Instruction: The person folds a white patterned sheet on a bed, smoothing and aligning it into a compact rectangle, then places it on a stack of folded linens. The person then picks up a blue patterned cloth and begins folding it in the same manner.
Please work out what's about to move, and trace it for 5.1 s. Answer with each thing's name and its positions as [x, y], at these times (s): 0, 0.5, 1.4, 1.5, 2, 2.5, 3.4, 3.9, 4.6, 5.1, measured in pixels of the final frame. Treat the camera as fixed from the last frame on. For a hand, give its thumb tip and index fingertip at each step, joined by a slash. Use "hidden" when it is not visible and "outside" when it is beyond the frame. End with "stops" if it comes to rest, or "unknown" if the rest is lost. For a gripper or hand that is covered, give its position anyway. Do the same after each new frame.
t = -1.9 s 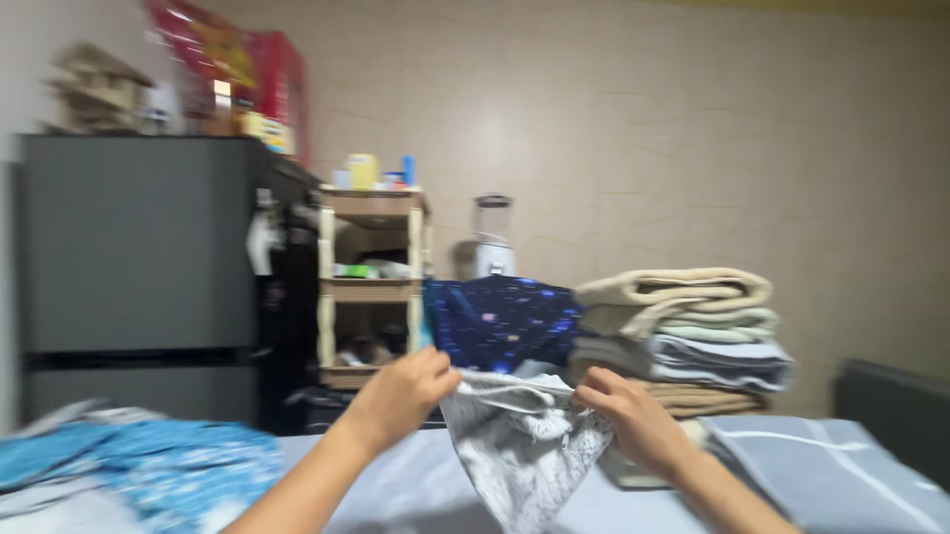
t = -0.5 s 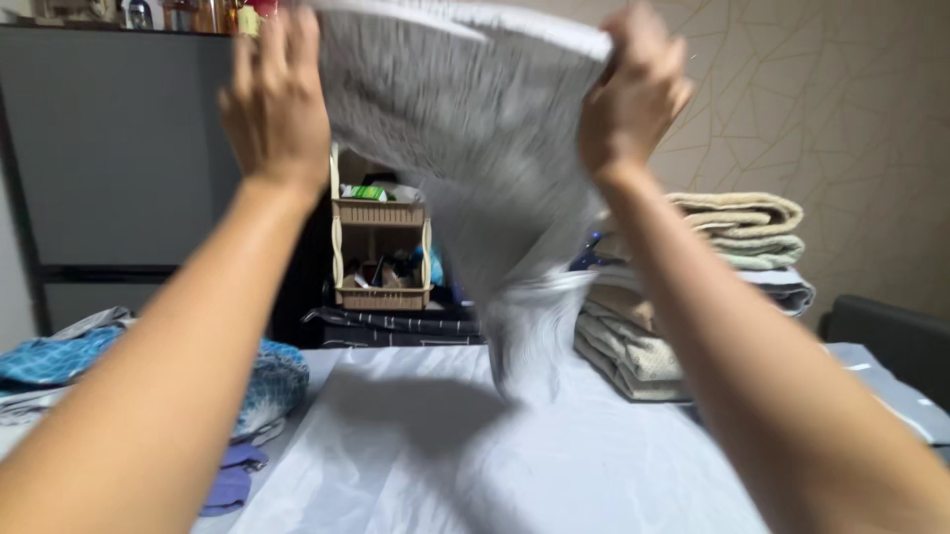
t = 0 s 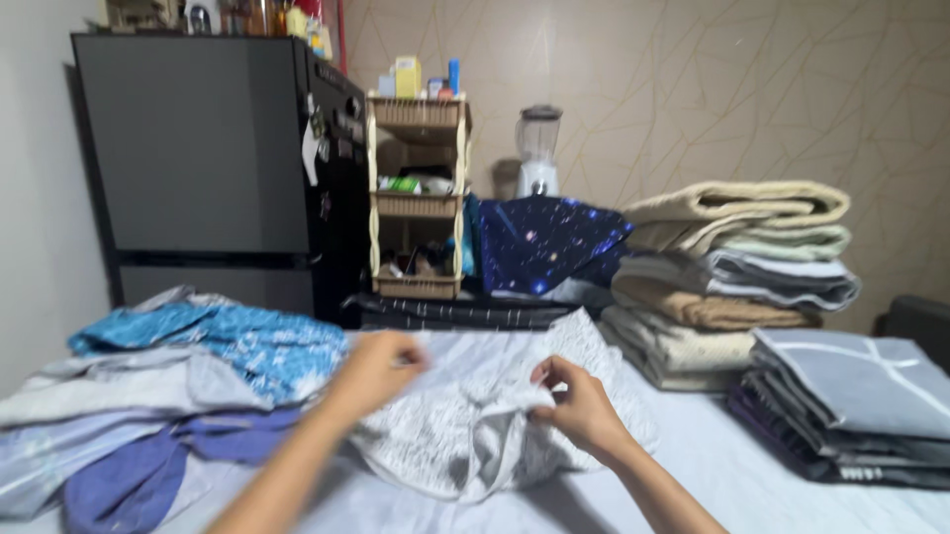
white leopard-print sheet: [497, 427] [519, 434] [510, 435] [513, 438] [506, 429] [517, 426] [506, 411] [497, 408] [428, 382] [496, 479]
left hand: [423, 367]/[428, 361] [492, 403]/[505, 387] [480, 422]/[479, 417] [492, 420]/[489, 423] [513, 412]/[516, 416] [388, 387]/[390, 391] [323, 371]/[317, 371] [341, 326]/[317, 295] [221, 272]/[223, 272] [347, 427]/[356, 442]
right hand: [534, 406]/[535, 376] [522, 406]/[524, 394] [545, 410]/[550, 404] [543, 412]/[547, 406] [530, 410]/[524, 398] [590, 378]/[596, 352] [500, 395]/[494, 389] [597, 352]/[603, 339] [670, 357]/[659, 332] [740, 388]/[740, 378]

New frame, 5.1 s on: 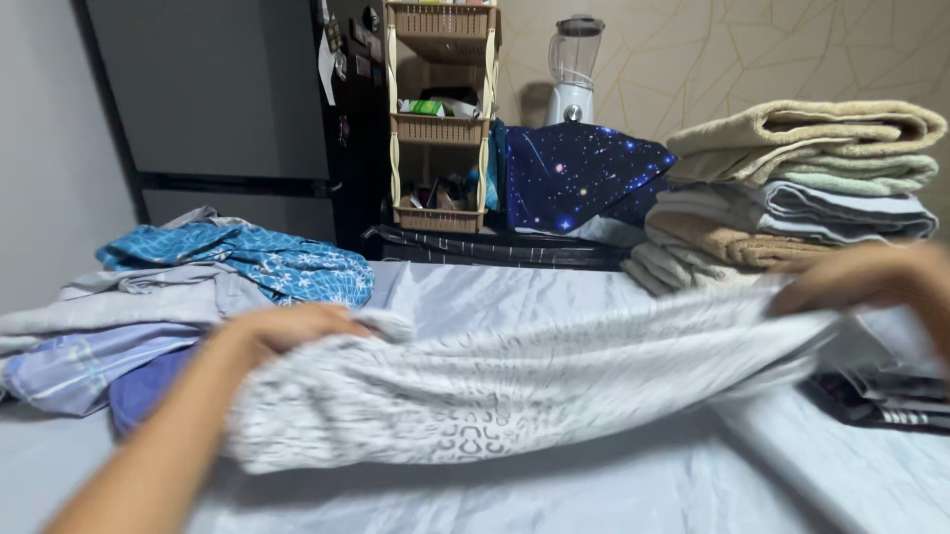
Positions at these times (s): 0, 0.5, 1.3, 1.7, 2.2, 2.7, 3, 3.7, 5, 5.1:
white leopard-print sheet: [512, 386] [520, 327] [444, 386] [468, 323] [484, 350] [476, 313] [463, 322] [459, 388] [445, 356] [456, 358]
left hand: [372, 333]/[381, 348] [202, 194]/[207, 194] [303, 302]/[320, 303] [231, 186]/[219, 187] [232, 173]/[252, 177] [216, 178]/[202, 175] [218, 196]/[216, 187] [178, 348]/[184, 347] [495, 415]/[485, 395] [471, 398]/[474, 387]
right hand: [759, 310]/[761, 301] [766, 208]/[770, 206] [566, 314]/[592, 292] [667, 216]/[669, 203] [737, 199]/[736, 202] [698, 183]/[709, 152] [677, 187]/[682, 170] [746, 353]/[743, 352] [524, 412]/[509, 386] [519, 407]/[512, 384]

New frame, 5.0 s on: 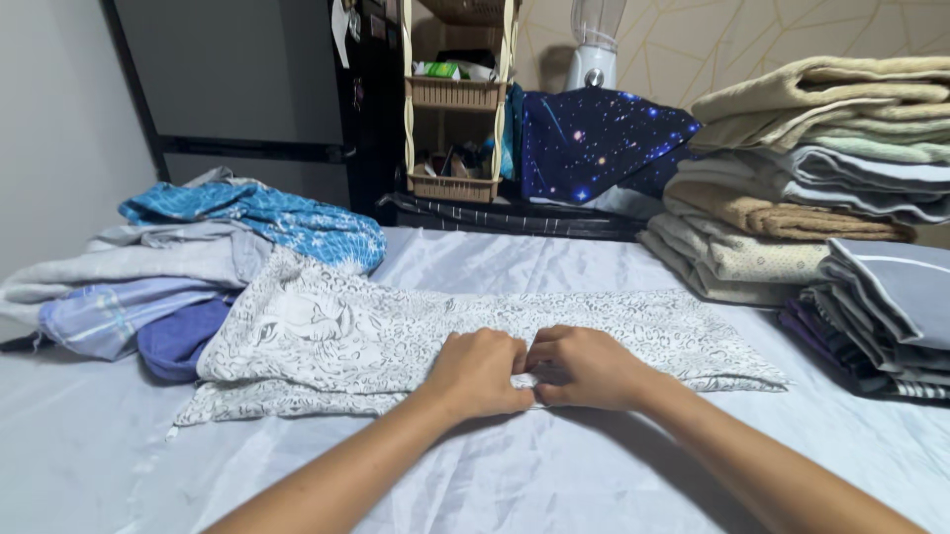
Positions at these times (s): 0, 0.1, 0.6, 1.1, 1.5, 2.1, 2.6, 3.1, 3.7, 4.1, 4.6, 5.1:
white leopard-print sheet: [468, 338] [478, 340] [492, 361] [485, 368] [490, 377] [485, 377] [463, 360] [474, 361] [479, 364] [505, 366] [516, 378] [506, 328]
left hand: [516, 397]/[507, 378] [493, 380]/[496, 370] [277, 349]/[298, 329] [459, 316]/[467, 317] [387, 330]/[359, 302] [306, 328]/[264, 329] [271, 317]/[262, 322] [275, 295]/[259, 253] [279, 346]/[237, 328] [280, 279]/[283, 283] [306, 313]/[318, 313] [275, 196]/[255, 174]
right hand: [546, 396]/[531, 370] [540, 391]/[533, 369] [718, 374]/[702, 352] [547, 333]/[540, 313] [609, 330]/[617, 310] [587, 327]/[586, 303] [471, 370]/[471, 332] [486, 362]/[488, 329] [684, 339]/[733, 326] [750, 344]/[748, 319] [764, 343]/[738, 314] [840, 201]/[835, 182]

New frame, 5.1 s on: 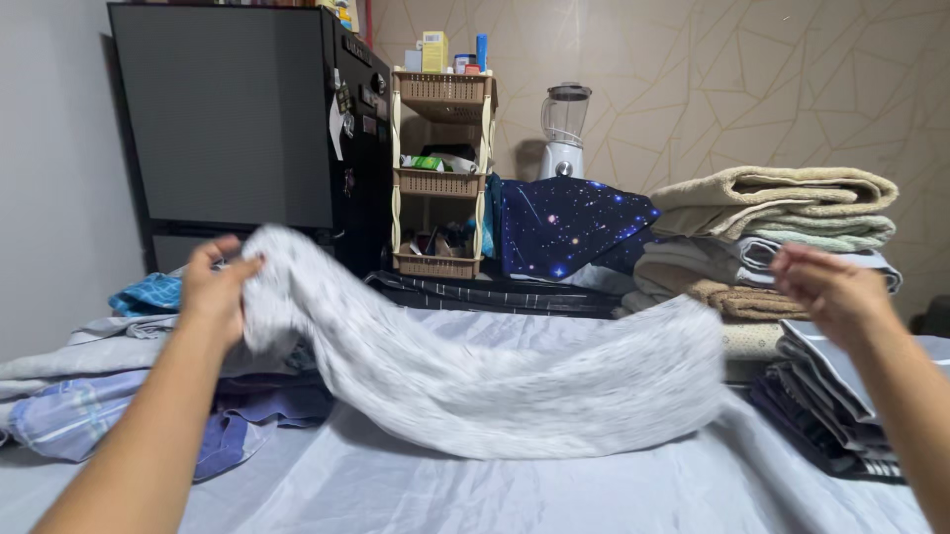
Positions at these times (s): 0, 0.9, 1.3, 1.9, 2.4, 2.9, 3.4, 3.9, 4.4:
white leopard-print sheet: [490, 393] [457, 344] [528, 329] [532, 400] [529, 439] [534, 437] [526, 436] [550, 451] [537, 449]
left hand: [266, 266]/[248, 246] [227, 272]/[217, 242] [234, 272]/[253, 253] [290, 359]/[296, 363] [477, 418]/[468, 392] [369, 432]/[345, 400] [437, 474]/[442, 425] [344, 435]/[336, 418] [415, 447]/[420, 415]
right hand: [792, 268]/[785, 251] [729, 322]/[717, 315] [869, 276]/[878, 262] [787, 364]/[792, 335] [489, 443]/[491, 421] [718, 423]/[766, 408] [724, 364]/[726, 320] [770, 397]/[772, 388] [631, 495]/[598, 435]

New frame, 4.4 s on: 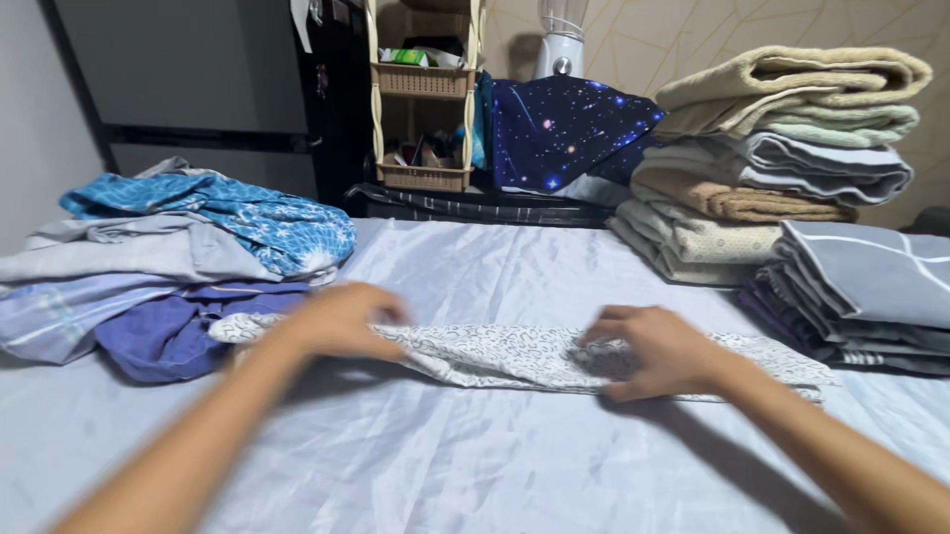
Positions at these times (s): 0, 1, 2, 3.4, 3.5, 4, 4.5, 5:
white leopard-print sheet: [520, 357] [542, 313] [487, 383] [501, 367] [501, 366] [478, 375] [399, 361] [378, 369]
left hand: [396, 359]/[401, 330] [280, 267]/[284, 244] [412, 302]/[407, 285] [346, 336]/[321, 302] [345, 335]/[318, 302] [424, 293]/[413, 295] [482, 311]/[487, 298] [454, 311]/[478, 289]
right hand: [610, 395]/[580, 342] [767, 257]/[769, 246] [541, 316]/[535, 285] [713, 337]/[712, 323] [710, 335]/[716, 323] [664, 297]/[654, 260] [528, 310]/[518, 268] [491, 375]/[492, 323]

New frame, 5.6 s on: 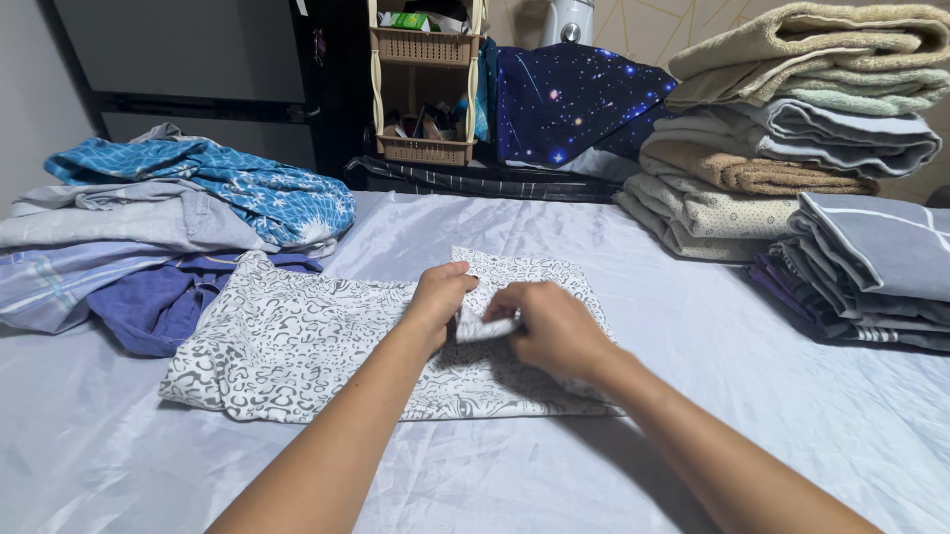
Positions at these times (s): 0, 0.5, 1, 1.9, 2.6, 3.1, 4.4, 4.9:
white leopard-print sheet: [386, 341] [391, 357] [398, 357] [417, 366] [416, 357] [411, 351] [415, 345] [386, 344]
left hand: [474, 283]/[470, 267] [474, 302]/[462, 273] [490, 309]/[467, 277] [593, 251]/[563, 214] [535, 336]/[532, 302] [567, 335]/[568, 291] [542, 312]/[500, 282] [520, 268]/[530, 209]
right hand: [517, 338]/[488, 313] [525, 315]/[517, 324] [537, 315]/[512, 323] [551, 407]/[581, 388] [582, 302]/[601, 277] [596, 300]/[593, 263] [597, 315]/[589, 273] [557, 278]/[541, 215]

